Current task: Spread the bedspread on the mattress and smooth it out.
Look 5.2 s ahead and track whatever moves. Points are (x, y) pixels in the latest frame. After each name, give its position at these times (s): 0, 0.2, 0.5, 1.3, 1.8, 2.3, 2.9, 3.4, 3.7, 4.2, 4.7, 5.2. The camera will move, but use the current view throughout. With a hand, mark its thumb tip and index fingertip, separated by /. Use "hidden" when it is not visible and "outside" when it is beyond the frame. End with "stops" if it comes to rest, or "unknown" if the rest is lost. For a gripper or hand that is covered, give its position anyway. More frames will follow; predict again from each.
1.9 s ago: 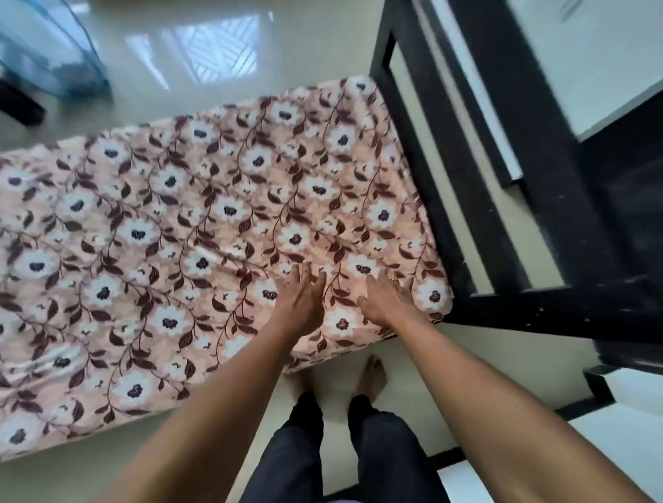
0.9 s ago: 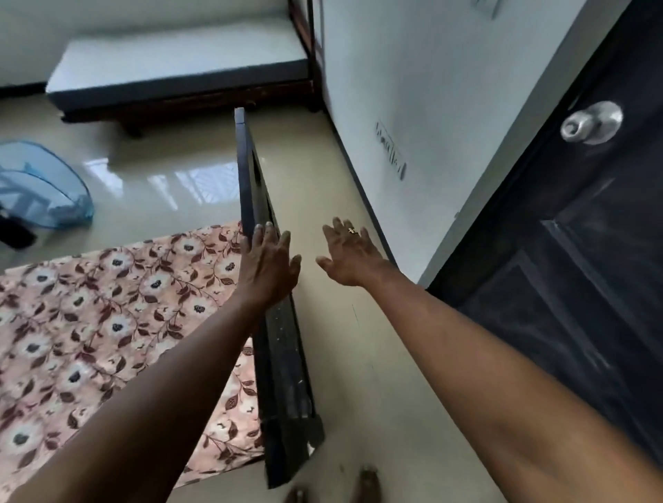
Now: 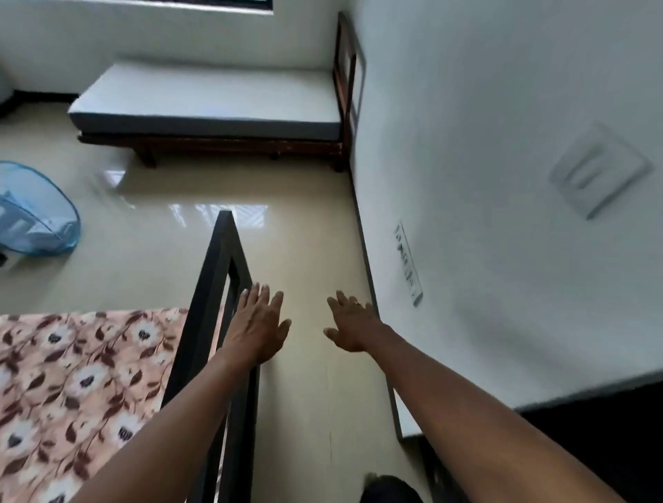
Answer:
pink floral bedspread: (73, 379) (73, 379) (73, 379) (73, 379) (73, 379) (73, 379) (99, 424) (99, 430) (106, 433) (106, 449) (110, 446) (110, 438)
left hand: (289, 316)/(279, 288) (279, 254)/(269, 233) (243, 203)/(228, 193) (150, 225)/(145, 244) (186, 232)/(188, 251) (200, 244)/(206, 255) (210, 335)/(231, 345) (224, 331)/(228, 338) (211, 358)/(218, 372) (210, 365)/(224, 381) (211, 364)/(217, 377) (217, 352)/(218, 363)
right hand: (327, 330)/(333, 298) (310, 261)/(313, 238) (254, 206)/(251, 191) (158, 205)/(137, 212) (141, 205)/(117, 221) (166, 241)/(161, 262) (206, 340)/(211, 359) (235, 340)/(245, 345) (215, 392)/(217, 396) (238, 411)/(241, 422) (216, 389)/(221, 392) (226, 409)/(229, 408)

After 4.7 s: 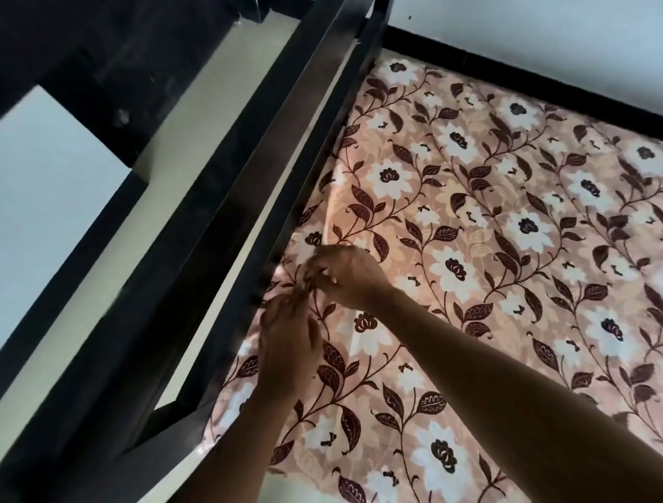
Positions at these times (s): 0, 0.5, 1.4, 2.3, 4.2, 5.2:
pink floral bedspread: (477, 259) (477, 271) (434, 304) (380, 414) (364, 441) (398, 428)
left hand: (312, 317)/(308, 289) (297, 341)/(299, 313) (245, 461)/(221, 423) (229, 451)/(227, 453) (217, 460)/(228, 439) outside/(301, 480)
right hand: (315, 271)/(310, 265) (306, 230)/(303, 235) (254, 419)/(233, 377) outside (250, 497)/(264, 457) outside/(317, 482)

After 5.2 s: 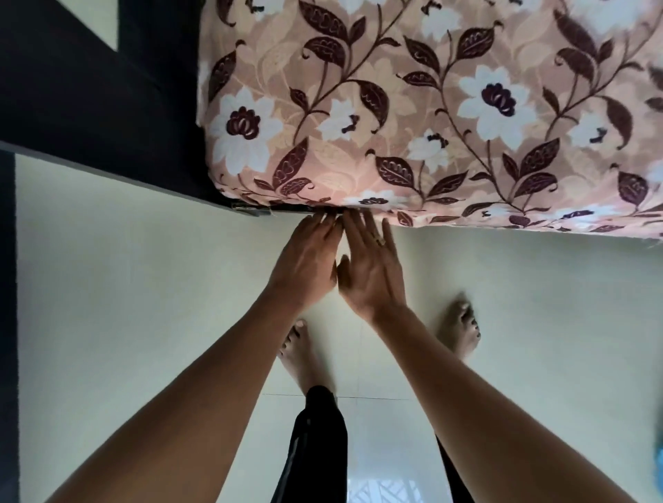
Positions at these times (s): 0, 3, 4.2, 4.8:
pink floral bedspread: (435, 109) outside outside outside
left hand: (330, 252)/(337, 218) outside outside outside
right hand: (351, 262)/(355, 212) outside outside outside

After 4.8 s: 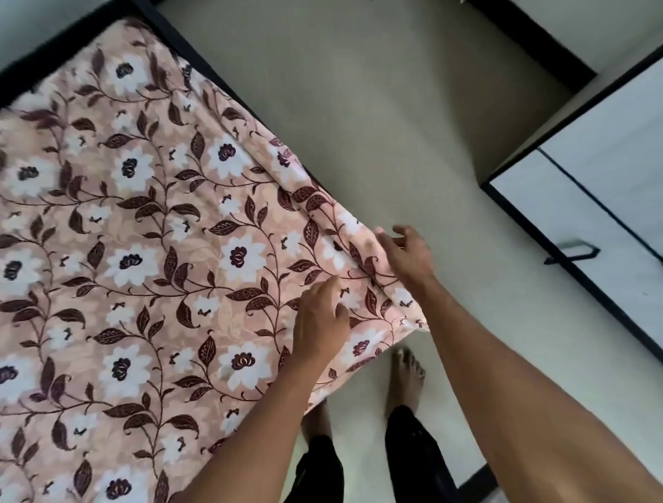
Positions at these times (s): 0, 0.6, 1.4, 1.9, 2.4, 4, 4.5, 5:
pink floral bedspread: (166, 280) (154, 237) (146, 203) (181, 214) (251, 280) (276, 332) (295, 332) (306, 329)
left hand: (340, 304)/(336, 275) (290, 210)/(286, 179) (283, 189)/(274, 169) (326, 249)/(332, 232) (370, 316)/(380, 298) (320, 378)/(330, 357) (354, 365)/(363, 350) (343, 361)/(351, 341)
right hand: (378, 232)/(390, 231) (348, 259)/(341, 242) (273, 208)/(302, 196) (331, 265)/(360, 266) (380, 352)/(384, 355) (394, 300)/(380, 291) (396, 328)/(387, 319) (389, 302)/(374, 294)

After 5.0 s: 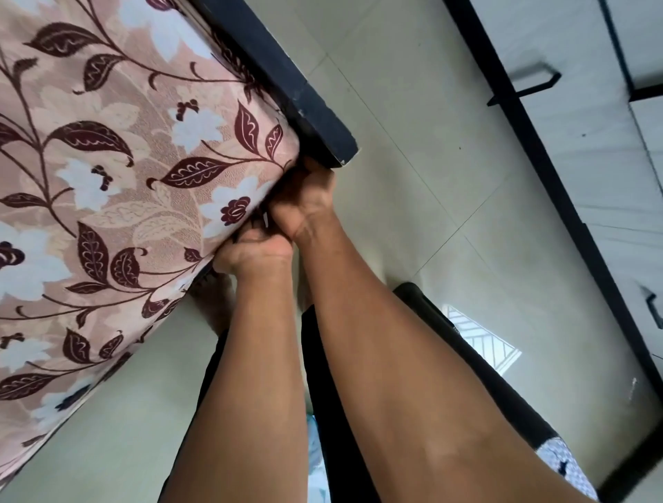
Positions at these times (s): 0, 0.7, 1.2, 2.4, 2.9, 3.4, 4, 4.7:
left hand: (225, 238)/(232, 208) (251, 263)/(260, 245) (253, 254)/(264, 252) unknown
right hand: (286, 141)/(263, 131) (306, 199)/(294, 189) (297, 188)/(289, 202) unknown

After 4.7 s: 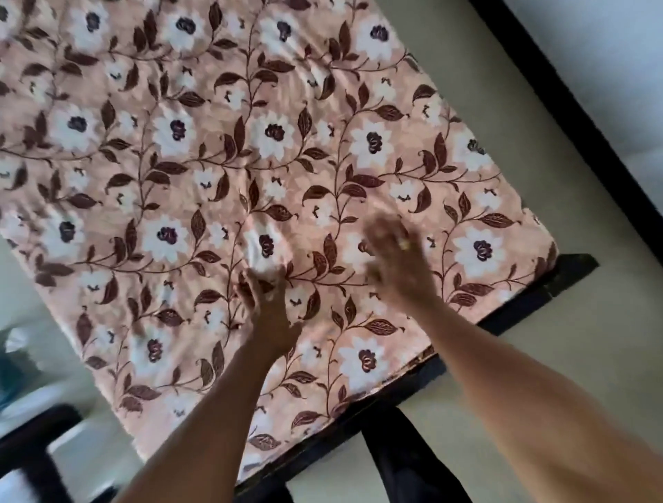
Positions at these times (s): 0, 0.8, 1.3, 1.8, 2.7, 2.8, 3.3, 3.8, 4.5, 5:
pink floral bedspread: (249, 197) (271, 209) (222, 160) (297, 134) (198, 37) (220, 62) outside outside outside outside
left hand: (305, 321)/(275, 268) (402, 361)/(358, 300) (447, 314)/(406, 279) (454, 198)/(406, 178) (298, 70)/(255, 74) (337, 52)/(297, 63) outside/(269, 1) outside outside outside
right hand: (366, 264)/(372, 224) (418, 280)/(408, 235) (484, 260)/(458, 208) (474, 149)/(432, 123) (331, 58)/(293, 42) (343, 33)/(311, 1) outside outside outside outside

